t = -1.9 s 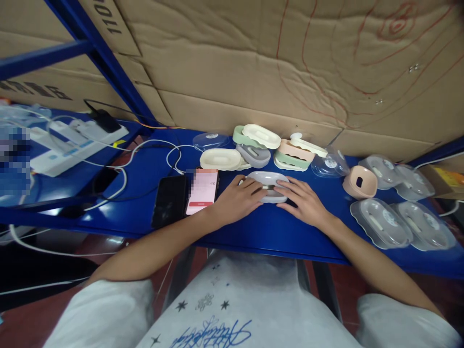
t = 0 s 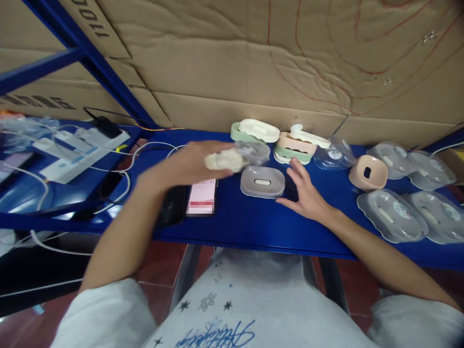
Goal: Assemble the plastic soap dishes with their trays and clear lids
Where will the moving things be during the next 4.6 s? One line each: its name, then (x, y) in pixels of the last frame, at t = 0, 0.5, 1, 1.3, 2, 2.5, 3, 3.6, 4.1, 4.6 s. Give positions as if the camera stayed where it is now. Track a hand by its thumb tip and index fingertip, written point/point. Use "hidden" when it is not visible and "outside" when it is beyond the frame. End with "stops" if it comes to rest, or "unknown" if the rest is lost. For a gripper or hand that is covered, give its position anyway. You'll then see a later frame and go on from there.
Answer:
gray soap dish: (262, 182) (262, 183) (264, 185) (266, 187) (268, 187) (269, 188) (205, 140) stops
clear lid with sticker: (241, 155) (262, 179) (264, 182) (265, 183) (268, 184) (268, 184) (205, 136) stops
gray soap dish: (255, 152) (255, 152) (255, 152) (255, 152) (255, 152) (255, 152) (255, 152) (251, 151) (276, 178) (270, 194)
cream drain tray: (223, 160) (223, 160) (223, 160) (223, 160) (223, 160) (223, 160) (223, 160) (231, 167) (272, 204) (270, 209)
left hand: (229, 169)/(231, 144) (251, 194)/(258, 170) (252, 197)/(258, 173) (254, 199)/(260, 174) (260, 200)/(268, 167) (261, 206)/(271, 172) (209, 155)/(195, 127) (230, 181)/(233, 174) (265, 213)/(269, 203) (265, 213)/(265, 198)
right hand: (278, 201)/(285, 170) (278, 199)/(269, 179) (280, 201)/(270, 184) (278, 203)/(275, 180) (282, 203)/(277, 182) (283, 204)/(277, 180) (279, 198)/(271, 179) (250, 163)/(252, 151) (287, 196)/(281, 186) (276, 217)/(263, 203)

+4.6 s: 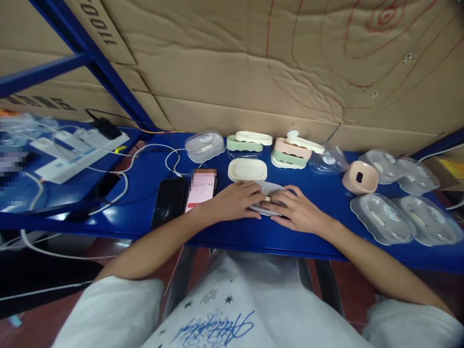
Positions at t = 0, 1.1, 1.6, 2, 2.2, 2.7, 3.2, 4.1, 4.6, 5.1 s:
gray soap dish: (267, 197) (261, 194) (260, 191) (261, 192) (261, 193) (263, 191) (263, 192) (262, 190) stops
clear lid with sticker: (243, 154) (261, 189) (260, 187) (261, 188) (261, 190) (263, 188) stops
left hand: (262, 216)/(263, 201) (253, 194)/(262, 185) (251, 204)/(252, 189) (251, 208)/(259, 184) (251, 208)/(258, 184) (252, 205)/(261, 185) (252, 204)/(261, 184) (235, 181)/(239, 176) (232, 177)/(233, 175) (232, 179)/(233, 176)
right hand: (272, 219)/(260, 206) (272, 204)/(277, 177) (275, 204)/(268, 182) (276, 205)/(269, 185) stops

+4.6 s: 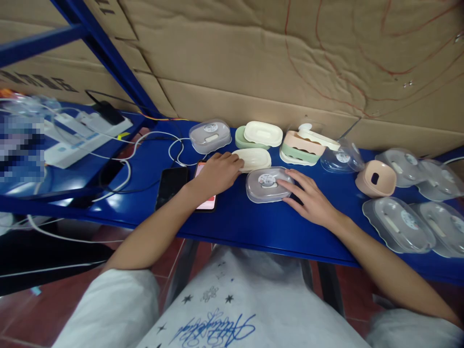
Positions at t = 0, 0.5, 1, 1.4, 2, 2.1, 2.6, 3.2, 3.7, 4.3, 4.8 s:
gray soap dish: (269, 186) (270, 184) (278, 189) (322, 186) (331, 185) stops
clear lid with sticker: (269, 182) (270, 181) (278, 184) (322, 182) (331, 181) stops
green soap dish: (246, 139) (246, 139) (246, 139) (246, 139) (246, 139) (248, 138) (277, 176) (277, 188) (276, 186) (276, 186) (272, 188)
cream drain tray: (252, 159) (252, 159) (254, 162) (264, 184) (267, 192) (267, 191) (273, 195) (276, 202) hidden hidden hidden
clear lid with sticker: (307, 128) (307, 128) (307, 128) (307, 128) (307, 128) (307, 128) (307, 128) (307, 128) (307, 128) (312, 129) (273, 184)
left hand: (237, 170)/(239, 169) (237, 173)/(239, 170) (240, 176)/(241, 171) (251, 193)/(251, 191) (248, 160)/(252, 145) (245, 156)/(248, 137) (256, 176)/(258, 173) (263, 202)/(266, 194) (263, 201)/(264, 195) (264, 201)/(264, 194) (261, 199)/(270, 179)
right hand: (286, 199)/(277, 180) (285, 200)/(279, 182) (284, 205)/(280, 178) (319, 200)/(321, 171) (281, 190)/(275, 179) (271, 206)/(264, 193) (284, 204)/(279, 179) (282, 207)/(272, 192) (314, 157)/(306, 141) (324, 124)/(319, 116) (293, 191)/(281, 181)

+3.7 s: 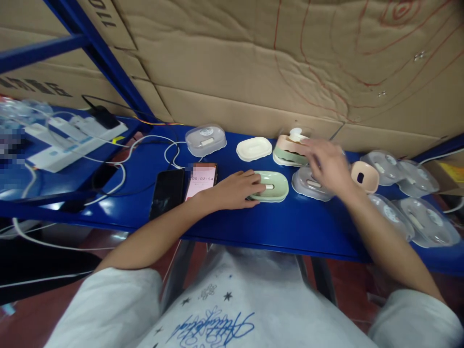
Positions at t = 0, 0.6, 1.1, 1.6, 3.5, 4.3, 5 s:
green soap dish: (269, 186) (269, 186) (265, 187) (264, 183) (240, 161) stops
clear lid with sticker: (298, 133) (301, 133) (266, 184) (264, 179) (239, 158) stops
pink soap dish: (291, 146) (291, 146) (291, 146) (291, 146) (291, 146) (290, 146) (278, 191)
cream drain tray: (254, 148) (254, 148) (254, 148) (254, 148) (254, 148) (252, 138) (263, 207)
left hand: (258, 201)/(258, 195) (258, 201)/(258, 194) (255, 199)/(263, 179) (255, 196)/(268, 174) (234, 173)/(235, 151) (260, 149)/(262, 146) (261, 232)/(272, 227)
right hand: (303, 158)/(295, 144) (311, 128)/(307, 121) (285, 190)/(274, 181) (279, 198)/(267, 180) unknown

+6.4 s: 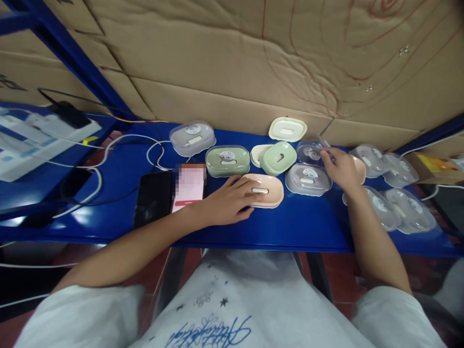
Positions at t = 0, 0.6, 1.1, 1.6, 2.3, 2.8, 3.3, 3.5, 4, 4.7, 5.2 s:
pink soap dish: (262, 190) (266, 192) (266, 194) (263, 197) (264, 191) (265, 188) (265, 189) (264, 189) (265, 188) (247, 147) (241, 135)
clear lid with sticker: (312, 153) (315, 153) (282, 172) (264, 194) (264, 188) (265, 185) (265, 185) (264, 185) (265, 185) (246, 142) (240, 131)
clear lid with sticker: (326, 148) (320, 158) stops
left hand: (252, 206)/(268, 200) (254, 205)/(262, 203) (253, 204)/(257, 188) (255, 209)/(266, 182) (258, 206)/(268, 178) (258, 201)/(265, 175) (259, 203)/(265, 176) (259, 202)/(265, 176) (262, 203)/(267, 177) (242, 166)/(244, 133) (240, 145)/(237, 123)
right hand: (318, 153)/(312, 151) (317, 155)/(328, 142) (293, 185)/(287, 169) (272, 214)/(264, 201) (274, 204)/(267, 180) (273, 199)/(264, 180) (275, 200)/(269, 175) (276, 200)/(269, 175) (277, 198)/(268, 176) (295, 183)/(297, 154) (285, 189)/(283, 175)

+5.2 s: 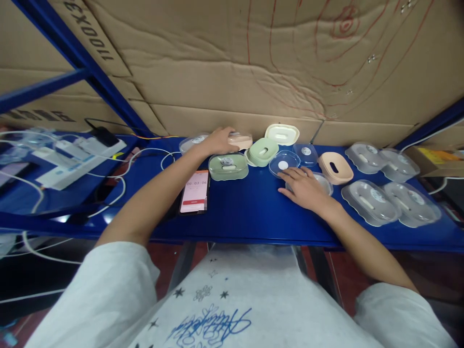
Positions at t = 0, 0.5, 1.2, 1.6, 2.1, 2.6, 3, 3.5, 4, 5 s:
gray soap dish: (315, 186) (321, 180) (331, 181) (324, 180) stops
clear lid with sticker: (316, 183) (321, 177) (331, 178) (325, 176) stops
green soap dish: (262, 152) (262, 152) (267, 159) (272, 161) (272, 179) (268, 182) (267, 182) (272, 199) (271, 197) (270, 188)
cream drain tray: (249, 156) (249, 156) (253, 159) (255, 161) (272, 200) (267, 195) hidden hidden hidden hidden
clear lid with sticker: (284, 163) (284, 163) (284, 163) (284, 163) (284, 163) (284, 163) (284, 163) (292, 159) (280, 184) (267, 183)
left hand: (238, 150)/(235, 132) (242, 152)/(244, 136) (261, 172)/(266, 163) (270, 181)/(276, 166) (260, 202)/(271, 183) (253, 190)/(255, 183) (248, 190)/(256, 183) (258, 214)/(257, 204) (257, 210)/(273, 194) (253, 197)/(267, 183)
right hand: (280, 187)/(278, 174) (290, 178)/(291, 177) (295, 171)/(292, 158) (284, 178)/(278, 165) (270, 196)/(269, 184) (272, 200)/(266, 186) (269, 199)/(262, 189) (289, 171)/(288, 167) (294, 168)/(285, 163) (269, 201)/(265, 178)

